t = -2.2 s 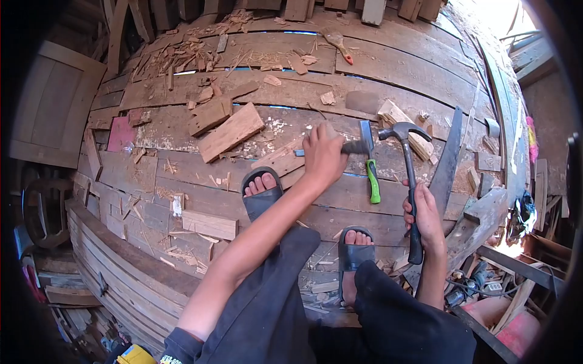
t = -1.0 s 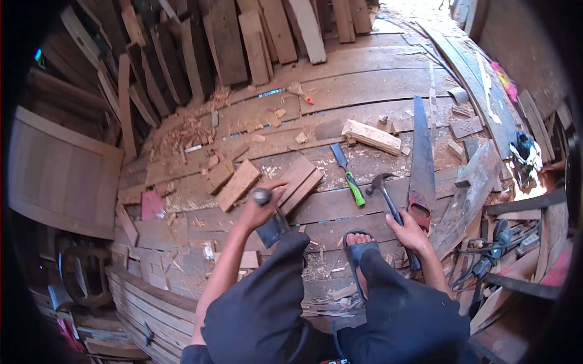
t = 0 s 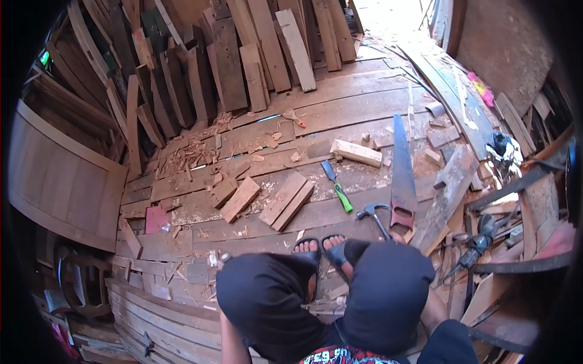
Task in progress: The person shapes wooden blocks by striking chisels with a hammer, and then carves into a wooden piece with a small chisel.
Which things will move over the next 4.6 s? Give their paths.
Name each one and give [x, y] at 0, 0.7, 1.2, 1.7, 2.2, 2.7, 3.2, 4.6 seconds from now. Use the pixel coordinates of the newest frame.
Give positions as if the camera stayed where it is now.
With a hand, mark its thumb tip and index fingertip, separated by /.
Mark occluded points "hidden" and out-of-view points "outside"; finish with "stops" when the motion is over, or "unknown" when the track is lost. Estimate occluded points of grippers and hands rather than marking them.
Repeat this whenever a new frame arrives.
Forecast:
black claw hammer: [383, 229] [340, 169] [329, 159] stops
chisel with dark wrapped handle: [225, 258] [286, 185] [281, 182] [277, 201] [270, 198] [259, 199] [258, 205] [250, 205]
stepped wooden block with nail holes: [288, 200] [293, 197] [293, 192] [290, 187] [281, 179] [283, 186] [283, 189] [283, 175]
left hand: [237, 258]/[239, 266] [298, 192]/[288, 186] [296, 187]/[284, 180] [295, 196]/[282, 197] [288, 187]/[274, 187] [284, 193]/[273, 187] [282, 196]/[266, 202] [255, 192]/[254, 199]
right hand: [382, 240]/[387, 240] [353, 195]/[360, 191] [334, 184]/[339, 170] [305, 188]/[303, 168] [297, 180]/[292, 160] [302, 179]/[290, 163] [308, 188]/[306, 166] [293, 177]/[279, 162]

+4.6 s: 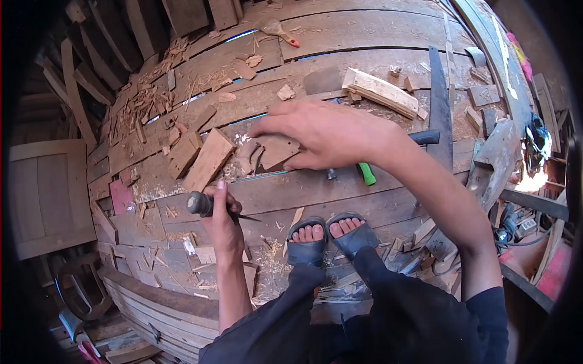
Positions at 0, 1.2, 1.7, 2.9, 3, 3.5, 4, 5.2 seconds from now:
black claw hammer: [414, 138] [414, 138] [414, 138] [364, 151] [368, 149] [369, 150] [388, 150] [416, 38]
chisel with dark wrapped handle: [217, 209] [226, 180] [163, 203] [201, 162] [200, 159] [199, 169] [202, 134] [227, 116]
stepped wooden block with nail holes: [271, 152] [277, 146] [283, 146] stops
left hand: [221, 184]/[221, 195] [239, 158]/[238, 142] [141, 184]/[160, 176] [234, 117]/[228, 144] [227, 125]/[228, 141] [244, 160]/[205, 145] [257, 113]/[226, 121] [266, 108]/[242, 112]
right hand: [293, 162]/[261, 130] [315, 160]/[313, 102] [356, 173]/[354, 139] [353, 159]/[355, 143] [357, 158]/[361, 145] [357, 156]/[364, 143] [387, 160]/[392, 163] unknown

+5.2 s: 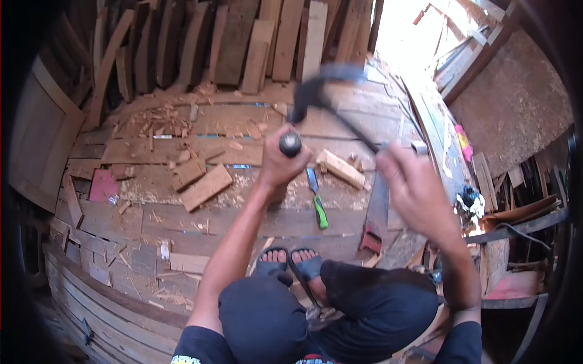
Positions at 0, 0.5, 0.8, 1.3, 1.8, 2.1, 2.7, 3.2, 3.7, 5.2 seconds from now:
black claw hammer: [360, 135] [378, 150] [360, 176] [353, 170] [390, 190] [409, 200] hidden hidden [395, 181] [372, 155]
chisel with dark wrapped handle: [290, 146] [289, 147] [290, 151] [288, 150] [288, 147] [287, 150] [284, 146] [285, 147] [287, 145] [270, 147]
left hand: [305, 148]/[297, 146] [307, 146]/[300, 148] [305, 145]/[300, 149] [306, 146]/[301, 151] [305, 143]/[301, 149] [302, 142]/[296, 147] [300, 139]/[296, 144] [299, 142]/[294, 145] [302, 143]/[297, 147] [286, 134]/[278, 140]
right hand: [380, 156]/[385, 165] [387, 169]/[389, 159] [372, 167]/[367, 160] [373, 159]/[359, 128] [372, 154]/[371, 141] [378, 152]/[377, 126] [369, 157]/[375, 152] [375, 134]/[383, 144] [386, 144]/[385, 140] [367, 154]/[374, 166]

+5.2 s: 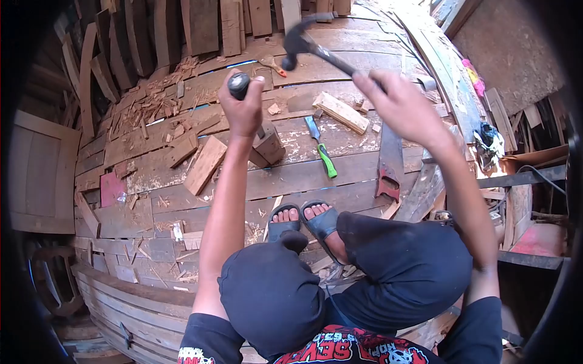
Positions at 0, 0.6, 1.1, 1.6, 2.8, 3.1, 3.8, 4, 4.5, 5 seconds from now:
black claw hammer: [344, 66] [375, 181] [373, 177] hidden [358, 183] stops
chisel with dark wrapped handle: [244, 98] [262, 109] [262, 107] hidden [260, 108] [249, 109] [246, 103] [247, 105] [257, 118] [269, 133]
left hand: [259, 80]/[251, 88] [265, 80]/[257, 89] [267, 76]/[260, 86] [272, 107]/[269, 97] [279, 148]/[265, 131] [274, 148]/[261, 131] [277, 150]/[264, 130] [275, 143]/[262, 124] [276, 141]/[269, 129] [282, 151]/[267, 126]
right hand: [355, 80]/[369, 96] [364, 178]/[365, 190] [359, 191]/[370, 187] [219, 118]/[232, 99] [247, 118]/[237, 102] [235, 116]/[227, 104] [239, 120]/[227, 107] [238, 120]/[226, 107] [237, 111]/[225, 95] [263, 127]/[255, 108]

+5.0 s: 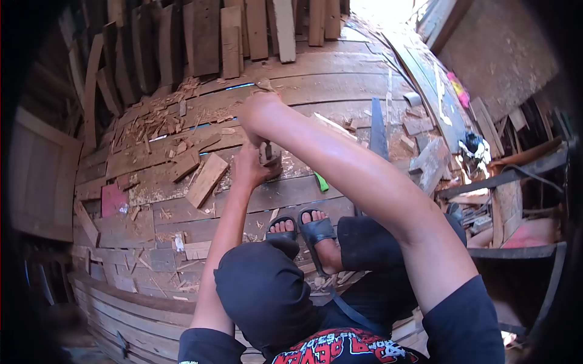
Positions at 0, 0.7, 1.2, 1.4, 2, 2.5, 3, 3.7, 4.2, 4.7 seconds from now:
chisel with dark wrapped handle: [268, 148] [272, 146] [275, 144] [267, 146] [273, 151] [273, 156] [282, 133] [297, 142] [318, 136] [295, 167]
stepped wooden block with nail holes: [271, 161] [272, 158] [269, 155] [263, 163] [263, 156] [251, 156] [248, 159] [226, 179] [261, 183] [264, 185]
left hand: [278, 165]/[266, 144] [268, 171]/[263, 150] [274, 172]/[260, 145] [270, 162]/[254, 143] [272, 162]/[256, 142] [258, 152]/[238, 140] [255, 165]/[234, 154] [214, 188]/[190, 187] [261, 201]/[252, 202] [278, 203]/[258, 202]
right hand: [264, 143]/[256, 127] [283, 168]/[283, 167] [277, 142]/[279, 135] [281, 150]/[279, 136] [275, 151]/[277, 138] [280, 166]/[280, 151] [294, 136]/[291, 121] [300, 146]/[302, 140] [317, 141]/[322, 137] [304, 177]/[297, 162]

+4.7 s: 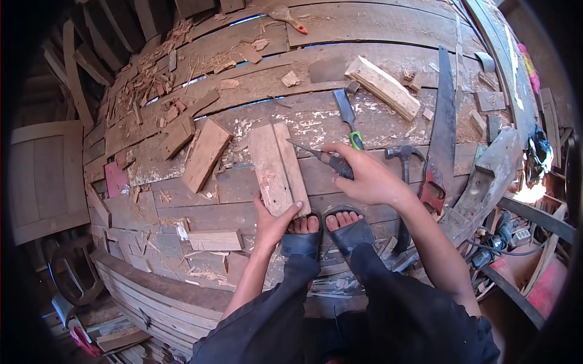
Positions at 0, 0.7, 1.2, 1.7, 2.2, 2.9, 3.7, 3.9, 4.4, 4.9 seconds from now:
chisel with dark wrapped handle: [326, 158] [301, 183] [303, 175] [311, 174] [301, 186] [299, 188] [296, 186] [303, 181] [337, 162] [340, 173]
stepped wooden block with nail holes: [279, 169] [276, 170] [276, 171] [274, 170] [275, 170] [274, 170] [271, 168] [274, 166] [290, 157] [291, 158]
left hand: [298, 202]/[271, 190] [297, 195]/[258, 174] [297, 191]/[264, 173] [299, 193]/[268, 177] [299, 191]/[269, 176] [297, 195]/[267, 177] [296, 194]/[265, 178] [297, 188]/[264, 173] [312, 185]/[284, 169] [272, 148]/[246, 137]
right hand: [340, 177]/[330, 149] [312, 206]/[306, 177] [312, 187]/[309, 172] [320, 184]/[313, 168] [313, 193]/[306, 182] [310, 202]/[302, 186] [303, 194]/[296, 179] [309, 187]/[304, 177] [335, 174]/[339, 156] [346, 177]/[352, 170]

